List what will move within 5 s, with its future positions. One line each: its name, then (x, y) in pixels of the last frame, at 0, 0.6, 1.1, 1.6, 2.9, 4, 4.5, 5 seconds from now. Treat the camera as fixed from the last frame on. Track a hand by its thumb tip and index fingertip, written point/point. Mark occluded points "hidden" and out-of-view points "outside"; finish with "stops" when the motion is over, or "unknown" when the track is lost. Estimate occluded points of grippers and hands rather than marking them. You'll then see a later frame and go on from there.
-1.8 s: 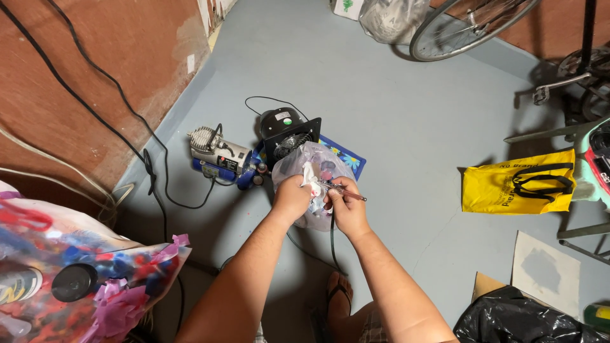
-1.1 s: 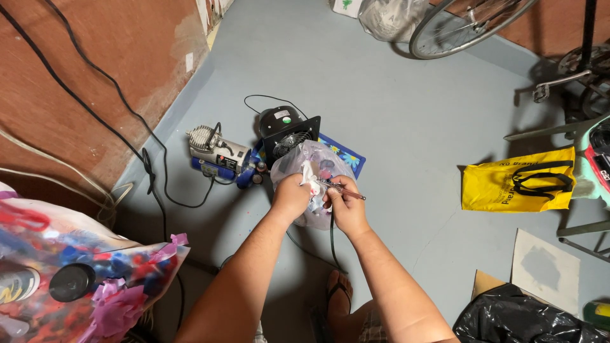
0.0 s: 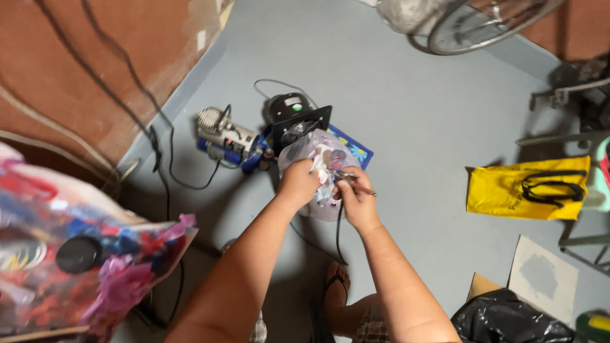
silver airbrush with red handle: (351, 183) (339, 179) (330, 169) (344, 172) (341, 178) (345, 200) (337, 194) (349, 191)
paint-stained white tissue: (320, 170) (302, 150) (303, 148) (303, 149) (305, 149) (323, 151) (327, 155) (338, 158)
left hand: (314, 171)/(313, 176) (295, 164)/(297, 165) (296, 165)/(298, 167) (296, 164)/(298, 161) (296, 166)/(300, 160) (315, 164)/(317, 155) (320, 167)/(321, 165) (321, 175)/(334, 155)
right hand: (341, 181)/(344, 170) (332, 187)/(338, 184) (326, 176)/(336, 177) (342, 176)/(341, 170) (338, 179)/(339, 175) (345, 199)/(335, 192) (341, 198)/(335, 195) (348, 198)/(344, 196)

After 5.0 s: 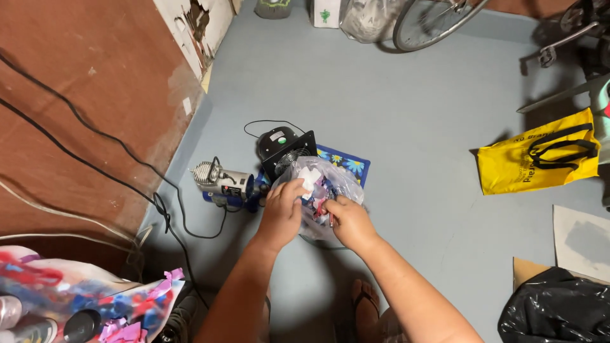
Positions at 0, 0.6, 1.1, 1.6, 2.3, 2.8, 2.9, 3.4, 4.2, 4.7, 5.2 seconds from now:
silver airbrush with red handle: (332, 208) (327, 217) (326, 215) (328, 218) (326, 221) (330, 218) (330, 218) (321, 223) stops
paint-stained white tissue: (308, 181) (300, 191) (299, 192) (295, 191) (291, 196) (296, 197) (297, 200) (289, 205) (290, 204) (290, 206) (296, 203)
left hand: (297, 201)/(303, 180) (291, 204)/(293, 188) (292, 208)/(302, 206) (295, 211)/(303, 204) (290, 207)/(304, 213) (299, 212)/(302, 206) (301, 210)/(307, 209) (291, 207)/(296, 201) (292, 211)/(304, 208) (295, 216)/(303, 217) (297, 206)/(296, 200)
right hand: (333, 215)/(328, 214) (327, 219)/(322, 222) (329, 221)/(324, 223) (328, 220)/(325, 223) (325, 227)/(325, 230) (327, 222)/(328, 223) (330, 221)/(329, 222) (317, 225)/(318, 227) (317, 226)/(320, 229) (324, 224)/(324, 228) (316, 229)/(318, 227)

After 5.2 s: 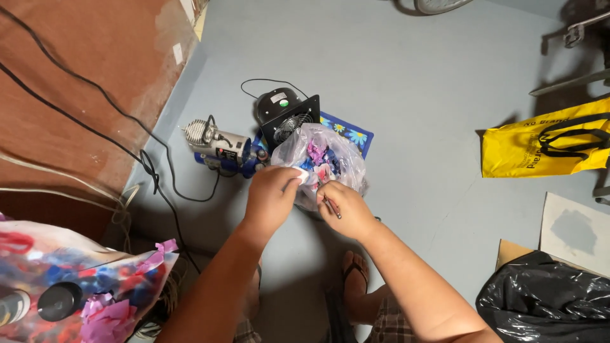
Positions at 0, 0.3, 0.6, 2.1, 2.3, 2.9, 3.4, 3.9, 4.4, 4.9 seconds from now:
silver airbrush with red handle: (327, 199) (330, 195) (323, 192) (338, 192) (338, 192) (350, 180) (358, 167) (351, 168) (350, 171) (347, 173)
paint-stained white tissue: (300, 175) (309, 173) (297, 176) (316, 177) (308, 177) (301, 166) (317, 166) (320, 171) stops
left hand: (301, 179)/(300, 172) (309, 188)/(311, 167) (295, 175)/(287, 150) (311, 187)/(315, 154) (299, 181)/(309, 161) (300, 169)/(293, 152) (315, 168)/(311, 156) (318, 170)/(311, 156) (317, 166)/(309, 158) (315, 168)/(307, 163)
right hand: (319, 204)/(322, 202) (320, 196)/(324, 202) (312, 195)/(322, 200) (327, 187)/(340, 194) (327, 189)/(337, 196) (341, 173)/(337, 176) (352, 169)/(352, 157) (345, 170)/(343, 160) (344, 172)/(346, 164) (340, 174)/(344, 166)

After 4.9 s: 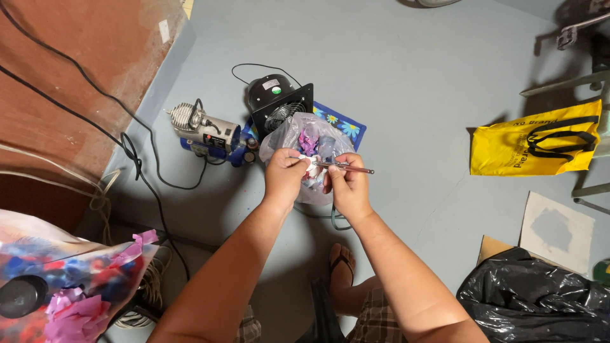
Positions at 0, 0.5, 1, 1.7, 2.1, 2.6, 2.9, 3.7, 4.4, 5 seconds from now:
silver airbrush with red handle: (340, 167) (339, 169) (328, 194) (330, 172) (343, 168) (343, 169) (341, 169) (342, 168) (331, 185) (328, 186)
paint-stained white tissue: (310, 166) (308, 166) (287, 149) (282, 149) (301, 162) (303, 165) (304, 166) (303, 167) (282, 147) (315, 154)
left hand: (307, 159)/(299, 154) (305, 161)/(297, 160) (287, 151)/(278, 144) (272, 148)/(266, 138) (298, 158)/(298, 149) (301, 159)/(300, 152) (302, 161)/(302, 154) (301, 160)/(302, 155) (266, 143)/(266, 141) (320, 171)/(317, 157)
right hand: (333, 167)/(337, 159) (331, 170)/(335, 162) (318, 187)/(309, 187) (331, 175)/(327, 167) (337, 169)/(337, 158) (335, 169)/(336, 162) (333, 169)/(335, 163) (333, 168)/(337, 160) (326, 181)/(317, 184) (324, 181)/(318, 180)

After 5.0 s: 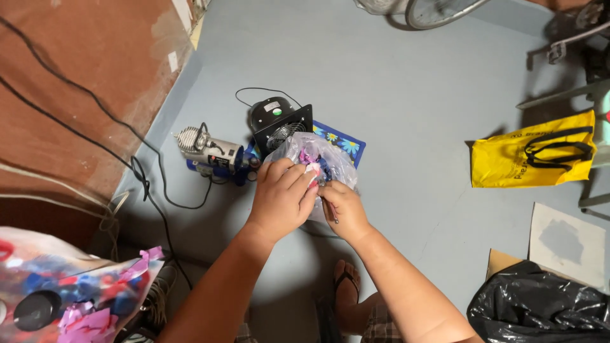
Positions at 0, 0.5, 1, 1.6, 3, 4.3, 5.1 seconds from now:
silver airbrush with red handle: (327, 201) (326, 198) (330, 193) (325, 248) (340, 285) stops
paint-stained white tissue: (312, 171) (301, 175) (296, 208) (288, 256) outside stops
clear open plastic bottle: hidden hidden hidden outside outside (272, 247) (282, 228)
left hand: (317, 187)/(314, 174) (301, 178)/(304, 182) (302, 189)/(302, 181) (285, 270)/(290, 260) outside (292, 294)/(287, 259) (291, 264)/(297, 239)
right hand: (323, 196)/(317, 196) (324, 196)/(319, 199) (326, 203)/(322, 200) (323, 254)/(315, 258) (328, 289)/(322, 279) (334, 282)/(323, 285) (332, 277)/(322, 281)

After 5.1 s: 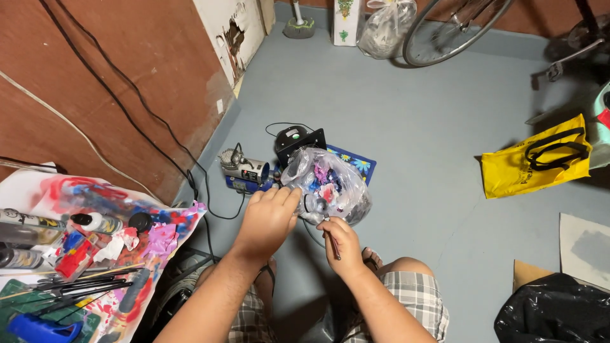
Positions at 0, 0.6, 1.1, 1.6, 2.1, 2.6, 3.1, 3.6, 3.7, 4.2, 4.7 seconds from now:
clear open plastic bottle: (294, 202) (295, 202) (294, 203) (296, 204) (300, 215) (274, 229) (276, 227) (253, 221) (214, 214) (37, 188) (39, 199)
left hand: (295, 214)/(298, 193) (291, 212)/(297, 195) (289, 214)/(297, 195) (289, 214)/(298, 194) (305, 226)/(300, 198) (278, 235)/(276, 219) (281, 232)/(277, 215) (258, 231)/(237, 206) (218, 224)/(202, 197) (43, 189)/(17, 183) (58, 197)/(33, 199)
right hand: (326, 226)/(318, 229) (325, 228)/(317, 231) (324, 229)/(317, 231) (325, 229)/(317, 231) (325, 229)/(317, 234) (324, 241)/(313, 247) (321, 244)/(314, 250) (334, 240)/(325, 243) (334, 240)/(325, 241) (330, 239)/(322, 239) (327, 247)/(319, 251)

